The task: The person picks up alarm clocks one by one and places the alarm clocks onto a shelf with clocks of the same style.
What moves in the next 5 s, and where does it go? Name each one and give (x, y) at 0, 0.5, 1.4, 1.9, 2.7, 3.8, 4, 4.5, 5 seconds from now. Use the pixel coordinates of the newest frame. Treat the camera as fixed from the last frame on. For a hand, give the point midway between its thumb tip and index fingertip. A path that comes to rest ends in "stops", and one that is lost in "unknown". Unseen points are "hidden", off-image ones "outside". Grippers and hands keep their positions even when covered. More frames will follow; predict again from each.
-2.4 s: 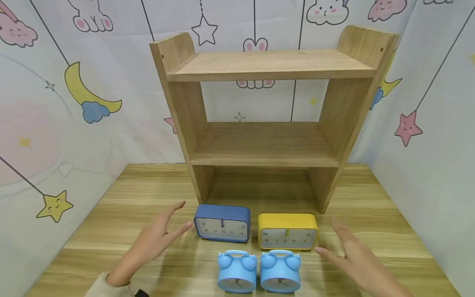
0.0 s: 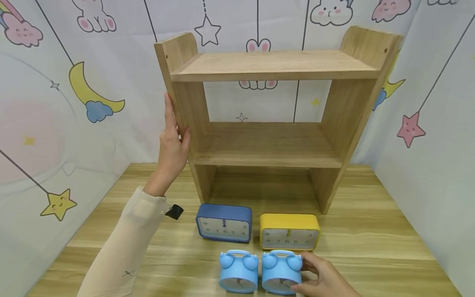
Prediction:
light blue twin-bell alarm clock: (281, 273) (282, 270) (290, 228) (299, 195) (328, 88) (330, 36) stops
right hand: (286, 271) (288, 263) (300, 218) (311, 183) (345, 81) (346, 18) (343, 20) (342, 25) (347, 30)

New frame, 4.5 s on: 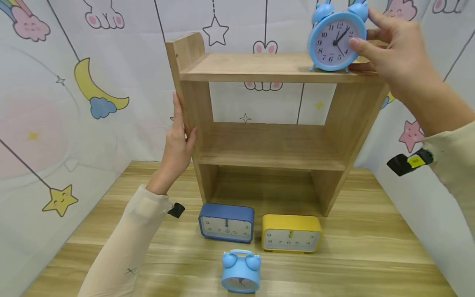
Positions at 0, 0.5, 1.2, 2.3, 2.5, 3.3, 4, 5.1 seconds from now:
right hand: (351, 28) (356, 33) (355, 66) (303, 188) (295, 203) (268, 249) (248, 265) (246, 270)

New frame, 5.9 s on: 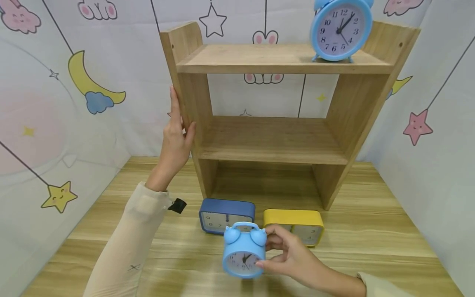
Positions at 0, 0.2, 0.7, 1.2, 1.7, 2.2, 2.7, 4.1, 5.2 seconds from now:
light blue twin-bell alarm clock: (244, 252) (246, 244) (247, 220) (251, 189) (252, 160) (250, 120) (248, 80) (235, 29) (236, 30)
right hand: (253, 248) (255, 240) (259, 213) (265, 181) (268, 152) (268, 111) (266, 72) (247, 14) (256, 17)

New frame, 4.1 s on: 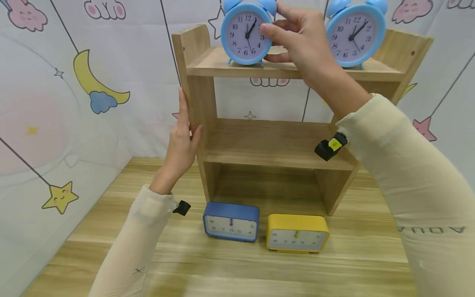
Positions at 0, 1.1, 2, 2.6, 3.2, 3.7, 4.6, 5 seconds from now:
right hand: (261, 18) (268, 21) (293, 45) (296, 166) (309, 222) (312, 229) (316, 227) (319, 221)

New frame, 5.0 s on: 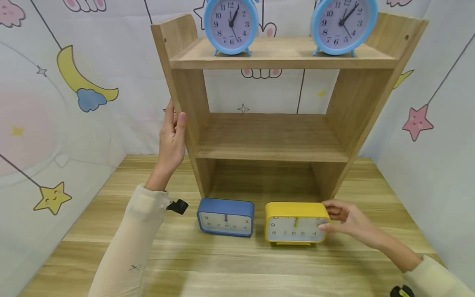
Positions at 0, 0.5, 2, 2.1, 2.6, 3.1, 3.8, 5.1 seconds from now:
yellow rectangular alarm clock: (298, 224) (302, 204) (309, 147) (310, 143) (308, 136) (308, 131) stops
right hand: (314, 216) (321, 195) (331, 136) (331, 134) (325, 125) (327, 118) (327, 117) (287, 194)

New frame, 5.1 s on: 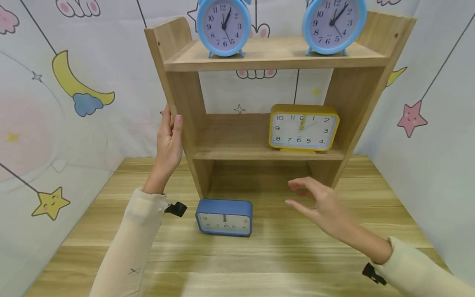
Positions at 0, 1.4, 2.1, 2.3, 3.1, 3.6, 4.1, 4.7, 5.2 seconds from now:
dark blue rectangular alarm clock: (224, 218) (225, 218) (225, 219) (225, 221) (226, 222) (228, 212) (229, 200) (229, 171) (227, 153)
right hand: (283, 193) (242, 215) (242, 215) (243, 215) (246, 212) (249, 203) (251, 192) (251, 165) (251, 147)

